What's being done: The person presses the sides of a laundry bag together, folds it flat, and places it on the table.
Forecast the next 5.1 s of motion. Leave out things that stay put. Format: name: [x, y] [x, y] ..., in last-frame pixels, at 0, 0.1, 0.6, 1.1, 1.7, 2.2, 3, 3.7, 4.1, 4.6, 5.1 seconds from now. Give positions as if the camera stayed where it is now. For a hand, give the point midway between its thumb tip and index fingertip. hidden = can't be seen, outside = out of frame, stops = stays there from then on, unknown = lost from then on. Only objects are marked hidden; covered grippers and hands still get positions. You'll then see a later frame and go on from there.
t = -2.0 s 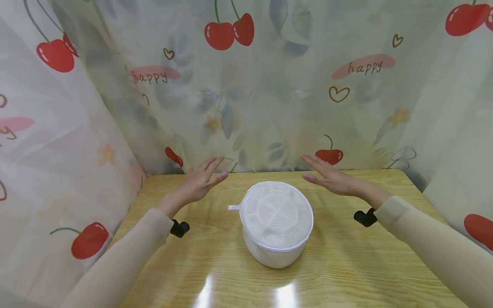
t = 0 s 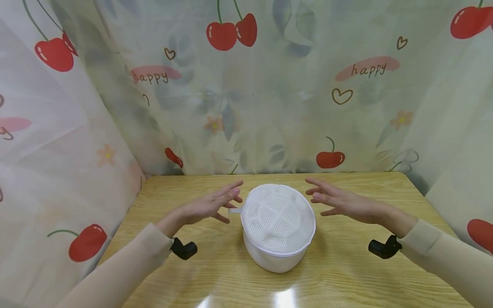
left hand: [241, 186] [241, 188] [245, 193] [250, 194] [263, 205] [268, 205] [274, 193] [278, 199] [279, 201] [276, 209] [271, 202]
right hand: [308, 187] [307, 189] [302, 198] [299, 196] [286, 207] [284, 207] [296, 230] [281, 235] [281, 230] [281, 235] [300, 229]

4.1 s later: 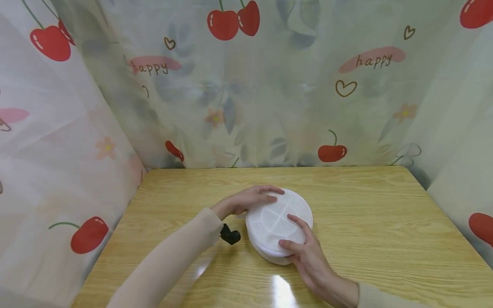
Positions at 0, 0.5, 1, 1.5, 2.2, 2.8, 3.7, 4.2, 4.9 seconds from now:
left hand: [280, 195] [277, 203] [273, 196] [268, 201] [274, 214] [274, 219] [274, 222] unknown
right hand: [283, 224] [283, 229] [302, 223] [290, 206] [282, 214] [282, 217] [281, 220] [281, 219] [287, 186]

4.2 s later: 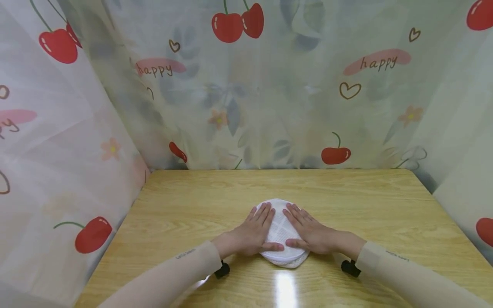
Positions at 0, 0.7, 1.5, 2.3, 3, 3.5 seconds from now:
right hand: [284, 221] [290, 188] [271, 209] stops

